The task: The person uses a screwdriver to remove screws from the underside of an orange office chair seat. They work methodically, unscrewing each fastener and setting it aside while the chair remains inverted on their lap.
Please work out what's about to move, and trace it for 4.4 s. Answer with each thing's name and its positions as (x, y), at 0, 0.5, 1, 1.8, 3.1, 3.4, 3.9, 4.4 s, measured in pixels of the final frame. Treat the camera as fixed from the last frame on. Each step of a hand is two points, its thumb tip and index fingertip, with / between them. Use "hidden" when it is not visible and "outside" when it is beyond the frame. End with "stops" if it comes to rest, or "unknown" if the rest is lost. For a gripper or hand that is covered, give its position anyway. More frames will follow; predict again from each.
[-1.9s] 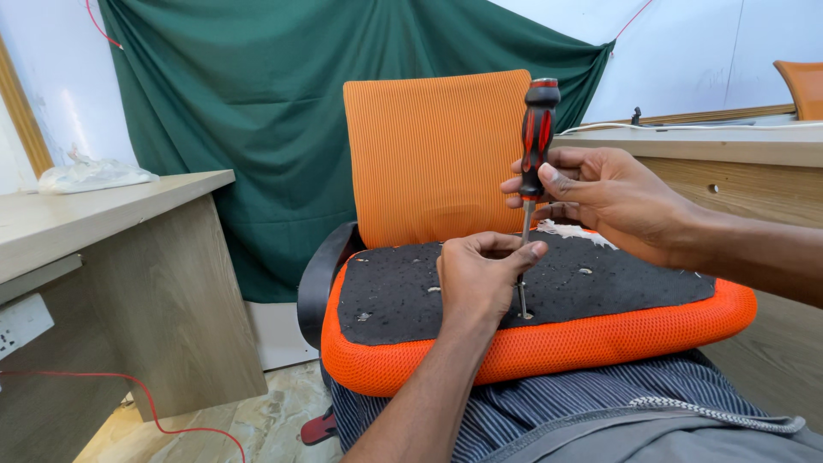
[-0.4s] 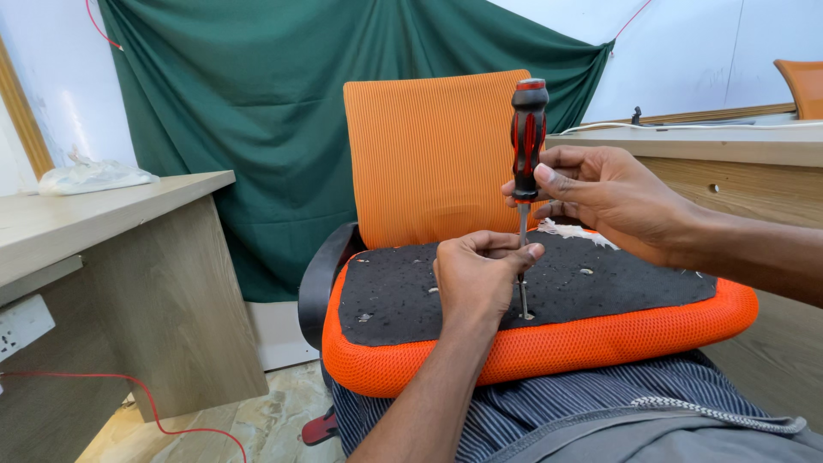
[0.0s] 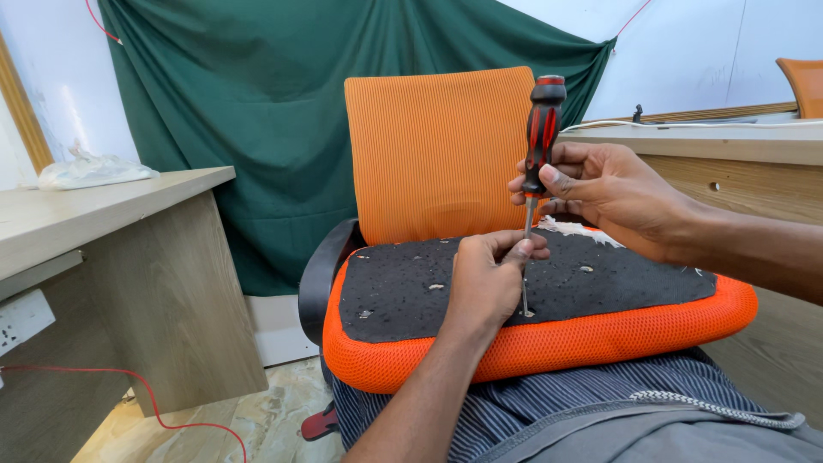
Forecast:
red and black screwdriver: (535, 175) (542, 176) (542, 176) (537, 174) (567, 186) (569, 206) (578, 204) (614, 196)
long silver screw: (525, 296) (522, 297) (524, 296) (527, 296) (481, 279) (478, 283) hidden hidden
left hand: (533, 239)/(542, 240) (541, 250)/(528, 243) (537, 246)/(537, 253) (545, 255)/(532, 251) (476, 290)/(478, 289) (471, 298)/(470, 294) (489, 295)/(466, 296) (485, 297)/(466, 297)
right hand: (545, 168)/(526, 174) (540, 172)/(516, 173) (545, 164)/(519, 168) (546, 160)/(522, 159) (560, 167)/(552, 172) (560, 183)/(561, 190) (566, 231)/(566, 233) (594, 221)/(601, 223)

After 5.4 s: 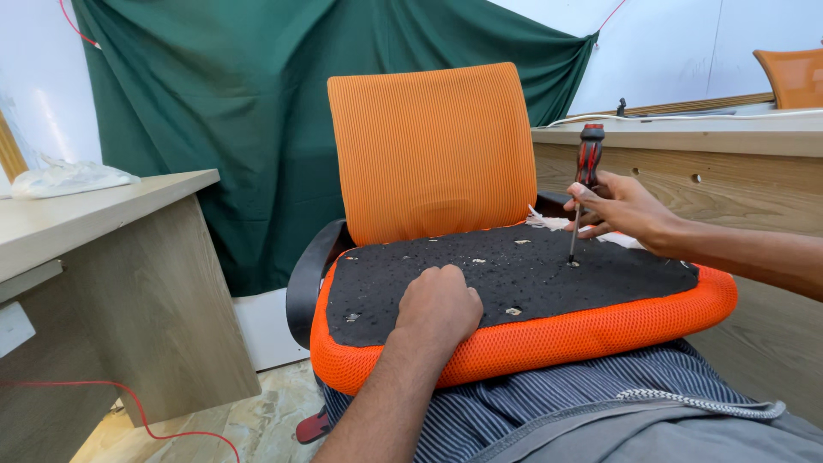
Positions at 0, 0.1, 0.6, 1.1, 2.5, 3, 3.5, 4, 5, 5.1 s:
left hand: (469, 294)/(452, 295) (469, 294)/(452, 295) (467, 294)/(452, 297) (561, 266)/(546, 254) (581, 230)/(582, 226) (587, 235)/(578, 231) (589, 231)/(573, 237) (581, 227)/(578, 222) (587, 232)/(575, 234) (590, 234)/(572, 238)
right hand: (575, 188)/(574, 194) (572, 185)/(572, 199) (579, 192)/(573, 191) (578, 187)/(580, 188) (585, 185)/(575, 182) (582, 185)/(572, 186) (579, 185)/(563, 185) (584, 174)/(569, 177) stops

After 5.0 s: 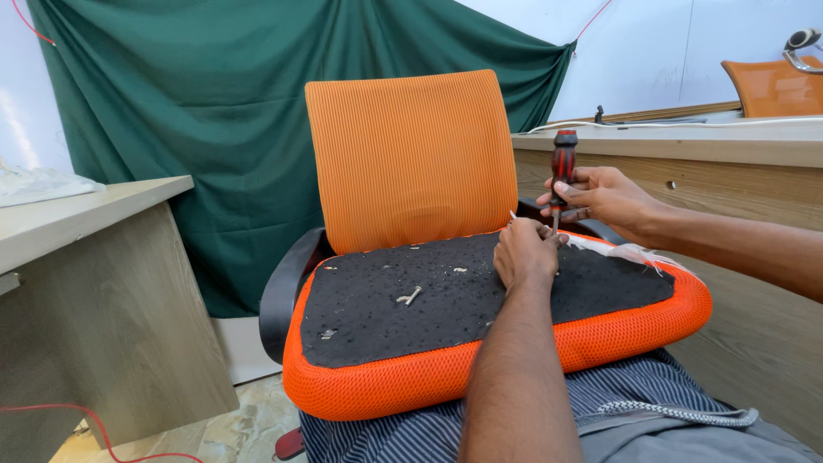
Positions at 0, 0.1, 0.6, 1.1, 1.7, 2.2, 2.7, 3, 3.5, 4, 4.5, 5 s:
left hand: (564, 239)/(553, 241) (566, 241)/(549, 245) (567, 240)/(554, 238) (562, 234)/(556, 230) (565, 238)/(554, 238) (561, 232)/(554, 229) (562, 241)/(561, 243) (565, 248)/(552, 254) (561, 251)/(552, 249) (566, 235)/(556, 233) (560, 230)/(555, 225) (562, 228)/(553, 227)

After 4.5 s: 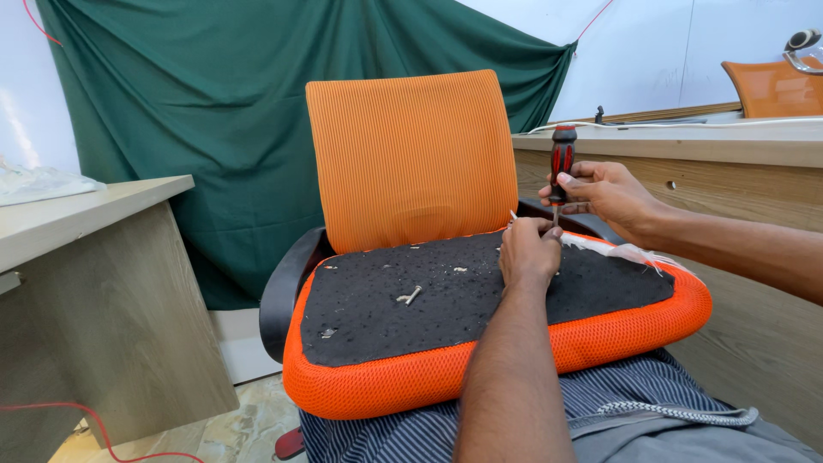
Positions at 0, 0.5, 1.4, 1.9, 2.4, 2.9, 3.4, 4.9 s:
left hand: (561, 229)/(555, 224) (562, 227)/(553, 225) (560, 229)/(554, 225) (567, 232)/(557, 228) (568, 236)/(556, 234) stops

